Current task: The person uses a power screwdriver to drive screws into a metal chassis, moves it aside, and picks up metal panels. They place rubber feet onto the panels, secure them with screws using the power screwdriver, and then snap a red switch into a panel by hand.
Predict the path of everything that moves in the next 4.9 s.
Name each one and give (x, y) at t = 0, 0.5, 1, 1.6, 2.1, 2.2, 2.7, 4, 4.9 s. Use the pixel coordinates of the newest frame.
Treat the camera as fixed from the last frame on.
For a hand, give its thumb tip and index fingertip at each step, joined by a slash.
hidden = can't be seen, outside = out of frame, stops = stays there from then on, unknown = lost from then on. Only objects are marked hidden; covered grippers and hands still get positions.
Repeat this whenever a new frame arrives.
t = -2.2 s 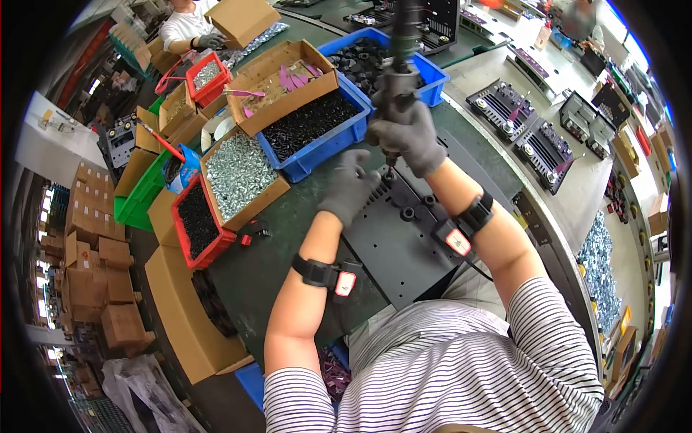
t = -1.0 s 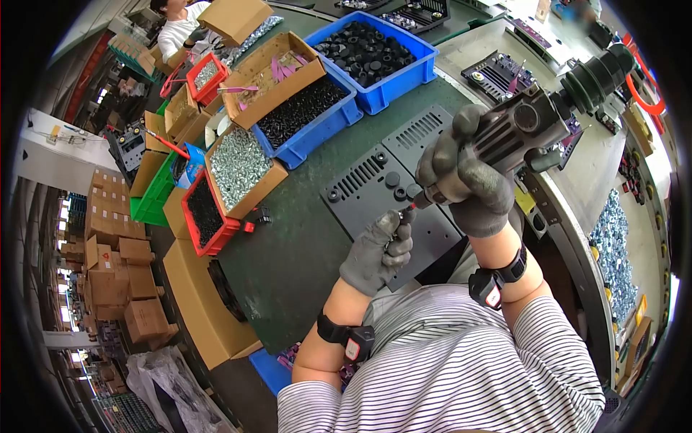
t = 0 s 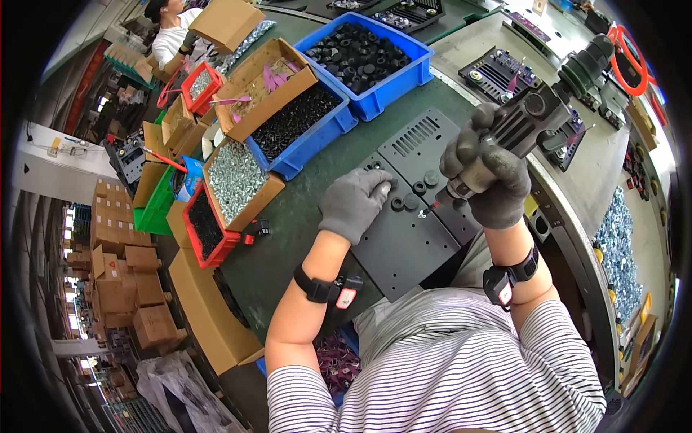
pneumatic power screwdriver: (510, 132) (458, 85) (377, 74) (389, 67) (514, 138) (521, 151) (544, 165) (560, 130) (478, 45)
black rubber foot: (389, 186) (389, 158) (393, 154) stops
black rubber foot: (431, 179) (431, 179) (431, 179) (431, 179) (431, 179) (431, 179) (431, 179) (429, 183) (439, 125)
left hand: (386, 187)/(388, 176) (391, 167)/(385, 151) (397, 156)/(385, 150) (391, 156)/(380, 145) (350, 176)/(360, 169) (358, 185)/(367, 174) (405, 201)/(419, 224) (439, 189)/(428, 180) (437, 123)/(431, 111)
right hand: (498, 155)/(475, 114) (429, 114)/(427, 88) (356, 107)/(357, 82) (359, 106)/(357, 80) (469, 186)/(464, 119) (483, 194)/(476, 127) (525, 183)/(511, 119) (558, 142)/(539, 97) (455, 53)/(454, 39)

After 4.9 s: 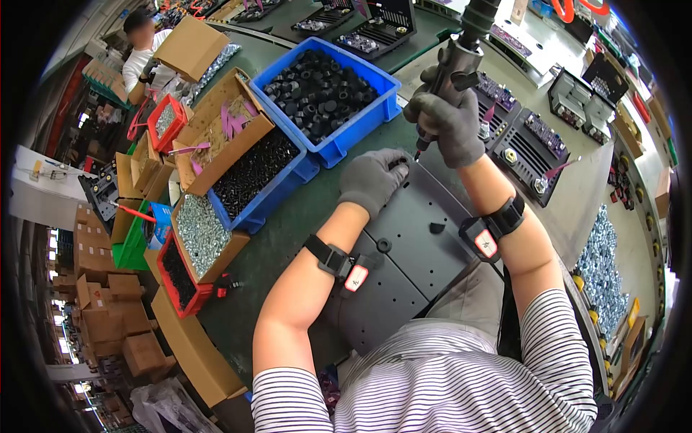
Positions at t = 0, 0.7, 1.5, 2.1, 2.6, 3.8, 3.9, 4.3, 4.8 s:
pneumatic power screwdriver: (451, 84) (402, 87) (505, 285) (552, 280) (587, 235) (516, 181) (530, 183) (553, 247) (511, 294)
black rubber foot: (436, 227) (436, 227) (436, 227) (436, 227) (441, 221) (500, 254) (500, 254) hidden hidden
handful of silver screws: hidden (335, 193) (365, 284) hidden hidden hidden hidden hidden hidden
left hand: (404, 169)/(398, 154) (335, 161)/(348, 158) (357, 280)/(370, 271) (412, 294)/(430, 284) (439, 227)/(438, 211) (400, 239)/(409, 232) (382, 246)/(391, 237) (369, 271)/(383, 261) (373, 287)/(386, 276)
right hand: (422, 99)/(423, 77) (378, 120)/(377, 103) (477, 311)/(471, 229) (543, 304)/(529, 237) (582, 248)/(576, 197) (487, 227)/(490, 193) (499, 227)/(500, 183) (506, 303)/(508, 236) (452, 340)/(465, 267)

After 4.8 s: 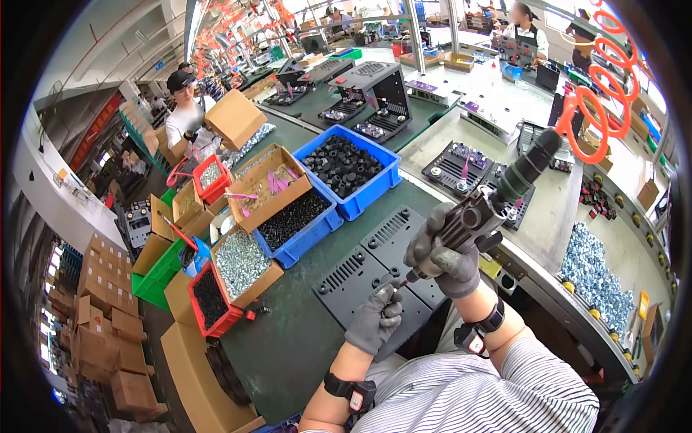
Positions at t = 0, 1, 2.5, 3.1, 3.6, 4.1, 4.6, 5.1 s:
pneumatic power screwdriver: (463, 225) (491, 240) (442, 237) (461, 234) (438, 259) (468, 238) (468, 255) (437, 258)
black rubber foot: (395, 272) (395, 272) (431, 295) (429, 296) (429, 296) (429, 296) (429, 296) hidden
black rubber foot: (386, 278) (386, 278) (386, 278) (386, 278) (386, 278) (385, 281) (409, 312) (419, 311)
left hand: (387, 288)/(396, 282) (408, 285)/(421, 285) (430, 300)/(418, 292) (377, 283)/(388, 282) (379, 295)/(392, 289) (387, 281)/(382, 271) (414, 318)/(407, 306) (423, 317)/(407, 313)
right hand: (436, 257)/(435, 220) (479, 252)/(471, 221) (421, 273)/(413, 248) (449, 257)/(433, 223) (425, 279)/(417, 238) (464, 247)/(449, 224) (453, 274)/(448, 244) (406, 293)/(408, 270)

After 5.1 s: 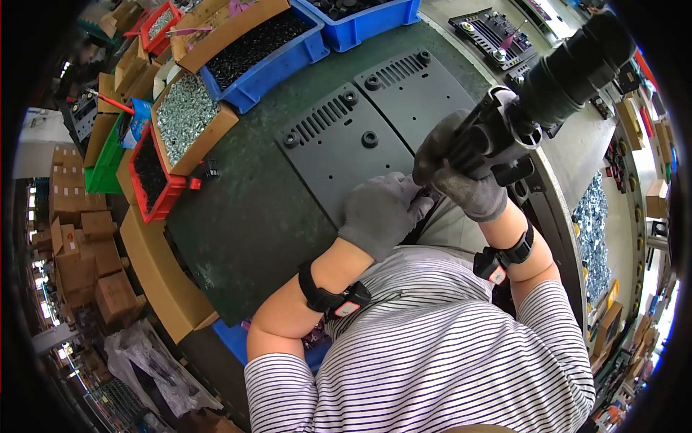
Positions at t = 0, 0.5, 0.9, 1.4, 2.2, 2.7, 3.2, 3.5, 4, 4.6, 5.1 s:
pneumatic power screwdriver: (492, 132) (511, 118) (548, 129) (542, 139) (565, 198) (574, 180) (542, 168) (471, 186) (382, 196) (378, 181) (370, 225)
black rubber foot: (370, 140) (370, 140) (370, 140) (370, 140) (370, 140) (370, 140) (363, 149) (358, 240) (355, 244) hidden hidden
handful of silver screws: hidden hidden hidden (371, 192) (399, 189) (413, 197) hidden hidden hidden hidden hidden
left hand: (427, 205)/(406, 193) (408, 171)/(400, 155) (347, 150)/(365, 146) (355, 162)/(365, 210) (388, 160)/(386, 205) (404, 170)/(412, 197) (370, 160)/(360, 136) (365, 251)/(355, 229) (370, 244)/(350, 238) (392, 257)/(361, 218) (319, 189)/(310, 160)
right hand: (431, 174)/(436, 134) (466, 157)/(456, 99) (525, 152)/(501, 77) (525, 173)/(495, 66) (530, 232)/(539, 132) (556, 200)/(545, 131) (513, 197)/(496, 123) (422, 230)/(423, 156) (334, 248)/(335, 221) (338, 255)/(316, 179) (376, 253)/(341, 205)

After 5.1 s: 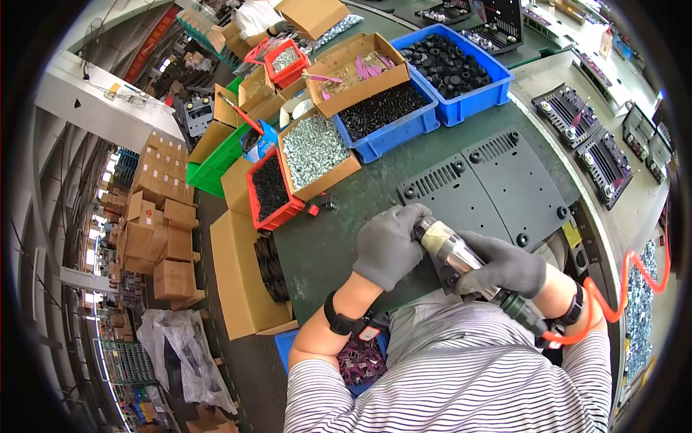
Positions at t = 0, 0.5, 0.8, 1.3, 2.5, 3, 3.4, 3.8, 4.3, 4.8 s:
pneumatic power screwdriver: (465, 263) (463, 252) (464, 250) (455, 246) (455, 248) (503, 286) (547, 317) (566, 324) (560, 320) (547, 317)
small black screw: hidden hidden hidden hidden hidden hidden (486, 240) (525, 257) (538, 258) (528, 257)
left hand: (427, 236)/(425, 212) (298, 123)/(305, 124) (276, 146)/(275, 138) (276, 197)/(272, 193) (267, 192)/(265, 192) (376, 201)/(376, 228) (482, 220)/(476, 253) (538, 240)/(521, 259) (484, 237)/(498, 219) (493, 236)/(492, 235)
right hand: (468, 280)/(445, 248) (452, 263)/(445, 247) (454, 263)/(446, 245) (451, 268)/(445, 248) (452, 270)/(445, 249) (511, 329)/(485, 281) (548, 357)/(535, 308) (564, 360)/(556, 319) (556, 350)/(554, 313) (542, 341)/(540, 310)

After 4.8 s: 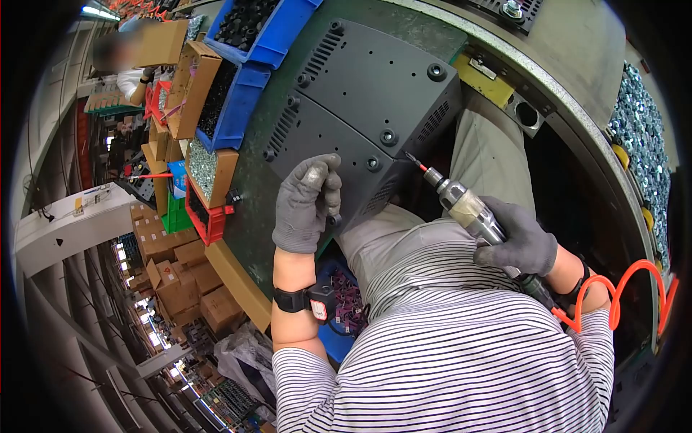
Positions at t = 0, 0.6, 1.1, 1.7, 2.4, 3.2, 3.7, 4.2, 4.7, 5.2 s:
pneumatic power screwdriver: (479, 222) (480, 212) (402, 245) (351, 259) (368, 249) (421, 231) (399, 215) (387, 219) (572, 200) (555, 123)
dark gray vented metal panel: (330, 154) (330, 154) (330, 154) (330, 154) (330, 154) (307, 140) (313, 137) (313, 130) (312, 156) (306, 170)
small black screw: hidden hidden (305, 197) (277, 218) (260, 190) (291, 159) (279, 144) (272, 147) hidden hidden
left hand: (319, 167)/(333, 159) (317, 156)/(331, 147) (286, 183)/(298, 156) (266, 210)/(273, 191) (369, 243)/(360, 238) (292, 160)/(272, 153) (292, 160)/(271, 155) (292, 160)/(268, 156) (306, 246)/(291, 215) (301, 229)/(293, 223)
right hand: (478, 260)/(469, 212) (481, 250)/(469, 203) (423, 307)/(390, 240) (363, 313)/(346, 250) (386, 306)/(354, 237) (431, 301)/(407, 220) (402, 279)/(385, 207) (379, 288)/(374, 200) (567, 204)/(561, 200) (575, 111)/(547, 120)

